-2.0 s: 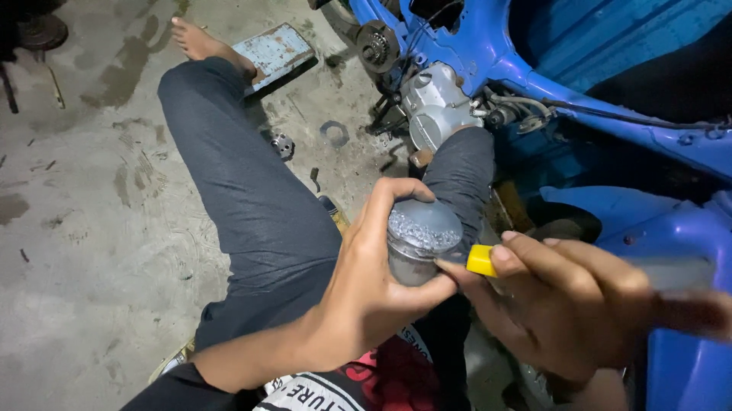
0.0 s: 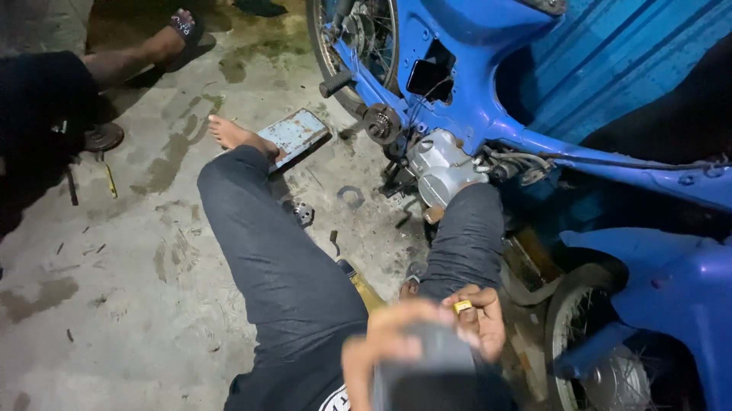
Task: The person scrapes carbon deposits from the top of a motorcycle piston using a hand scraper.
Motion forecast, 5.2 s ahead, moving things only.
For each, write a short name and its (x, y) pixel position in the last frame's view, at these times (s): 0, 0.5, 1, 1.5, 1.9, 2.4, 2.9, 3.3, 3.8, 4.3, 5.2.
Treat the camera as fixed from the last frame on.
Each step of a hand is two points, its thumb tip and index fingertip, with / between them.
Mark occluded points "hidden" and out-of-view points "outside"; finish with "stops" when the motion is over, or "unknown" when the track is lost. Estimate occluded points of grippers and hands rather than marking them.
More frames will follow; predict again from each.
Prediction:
grey metal piston: hidden (395, 301) (407, 326) (403, 326) (401, 332) (395, 323) (387, 315) (380, 311) (380, 302) (403, 314) (438, 307)
yellow utility knife scraper: (463, 307) (463, 309) (523, 321) (493, 305) (497, 308) (511, 313) (502, 322) (484, 329) (453, 339) (467, 330) (499, 311)
right hand: (467, 310)/(468, 304) (457, 315)/(463, 309) (500, 327)/(542, 307) (454, 317)/(513, 295) (455, 323)/(511, 302) (479, 322)/(528, 306) (483, 340)/(512, 308) (474, 344)/(477, 321) (431, 361)/(456, 333) unknown

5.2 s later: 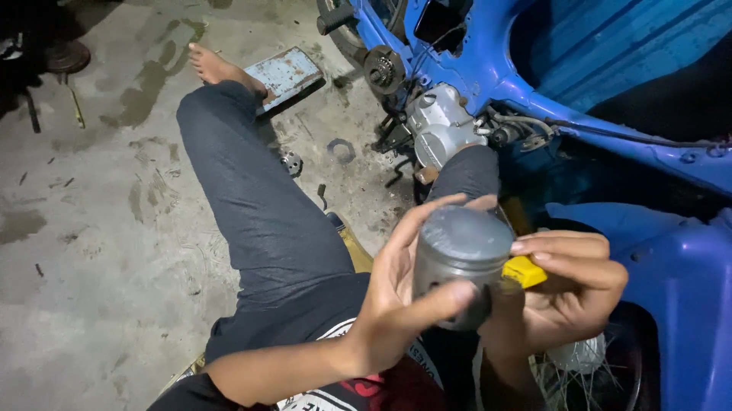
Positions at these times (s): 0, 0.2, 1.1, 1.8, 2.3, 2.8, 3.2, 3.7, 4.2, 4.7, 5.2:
grey metal piston: (461, 263) (453, 262) (441, 256) (425, 237) (431, 247) (441, 264) (434, 265) (431, 265) (423, 264) (424, 266) (416, 264)
yellow utility knife scraper: (524, 272) (521, 271) (543, 268) (498, 271) (499, 264) (545, 253) (545, 269) (533, 277) (514, 266) (504, 273) (497, 280)
left hand: (472, 303)/(463, 202) (487, 317)/(474, 216) (475, 306)/(459, 210) (442, 279)/(408, 181) (448, 295)/(428, 198) (465, 322)/(454, 214) (457, 322)/(475, 244) (448, 309)/(470, 244) (430, 287)/(464, 239) (432, 291)/(460, 241) (429, 295)/(454, 232)
right hand: (500, 277)/(550, 259) (496, 287)/(547, 257) (483, 264)/(563, 256) (473, 280)/(511, 261) (462, 270)/(508, 247) (512, 238)/(567, 246) (492, 254)/(549, 260) (496, 286)/(554, 267) (491, 274)/(531, 251) (506, 291)/(512, 279) (507, 300)/(506, 282)

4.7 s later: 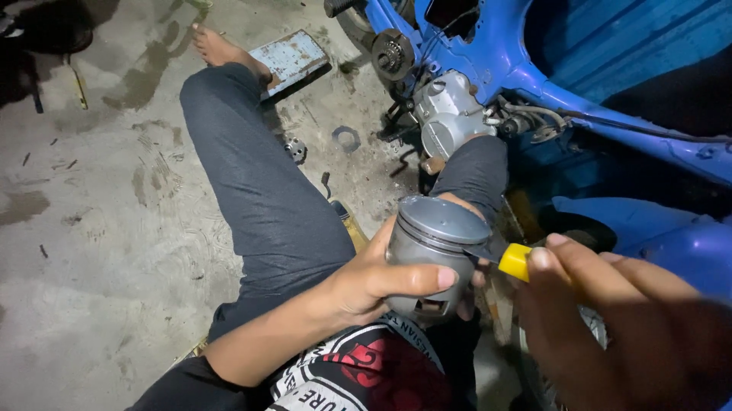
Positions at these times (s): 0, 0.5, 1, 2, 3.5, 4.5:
grey metal piston: (435, 253) (427, 252) (423, 252) (416, 237) (414, 224) (425, 226)
yellow utility knife scraper: (518, 263) (510, 270) (516, 269) (490, 250) (493, 241) (501, 218)
left hand: (444, 279)/(472, 229) (441, 283)/(467, 219) (445, 287)/(460, 217) (444, 272)/(442, 202) (450, 259)/(427, 182) (455, 255)/(447, 189)
right hand: (519, 281)/(527, 268) (520, 290)/(520, 272) (517, 271)/(524, 265) (491, 266)/(502, 254) (484, 254)/(507, 233) (487, 216)/(525, 209)

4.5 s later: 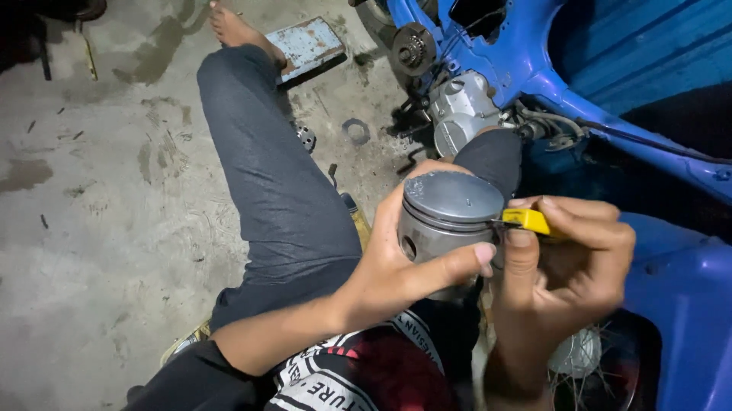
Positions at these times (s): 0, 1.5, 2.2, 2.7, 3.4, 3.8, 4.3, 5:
grey metal piston: (450, 226) (456, 275) (442, 270) (464, 277) (466, 260) (479, 252) (483, 268) (489, 261)
yellow utility knife scraper: (527, 221) (545, 290) (524, 305) (547, 289) (565, 296) (567, 278) (561, 295) (557, 292)
left hand: (481, 257)/(475, 189) (418, 284)/(446, 261) (408, 264)/(509, 261) (429, 276)/(514, 244) (463, 247)/(479, 220) (489, 255)/(493, 209) (523, 308)/(500, 224) (526, 314)/(500, 224)
right hand: (512, 219)/(554, 214) (541, 283)/(569, 288) (519, 312)/(535, 286) (553, 297)/(571, 281) (576, 303)/(586, 286) (588, 292)/(577, 265) (565, 302)/(578, 282) (573, 299)/(572, 280)

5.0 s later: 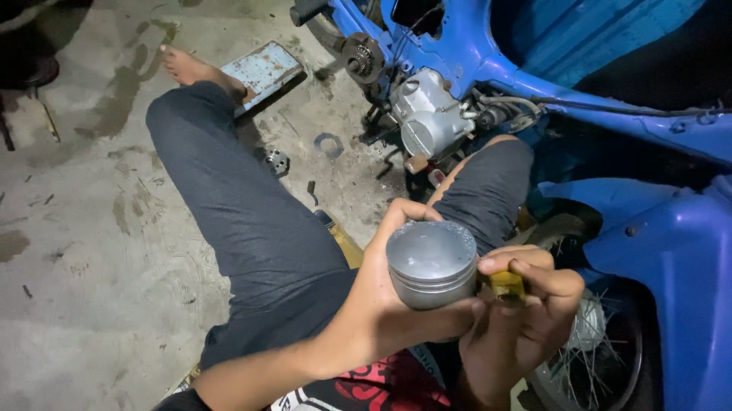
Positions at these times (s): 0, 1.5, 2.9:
grey metal piston: (432, 267) (429, 279) (426, 293)
yellow utility knife scraper: (504, 287) (510, 316) (489, 305)
left hand: (472, 314)/(439, 229) (455, 330)/(456, 241) (444, 339)/(455, 265)
right hand: (518, 292)/(519, 272) (509, 326)/(515, 294) (490, 305)/(503, 289)

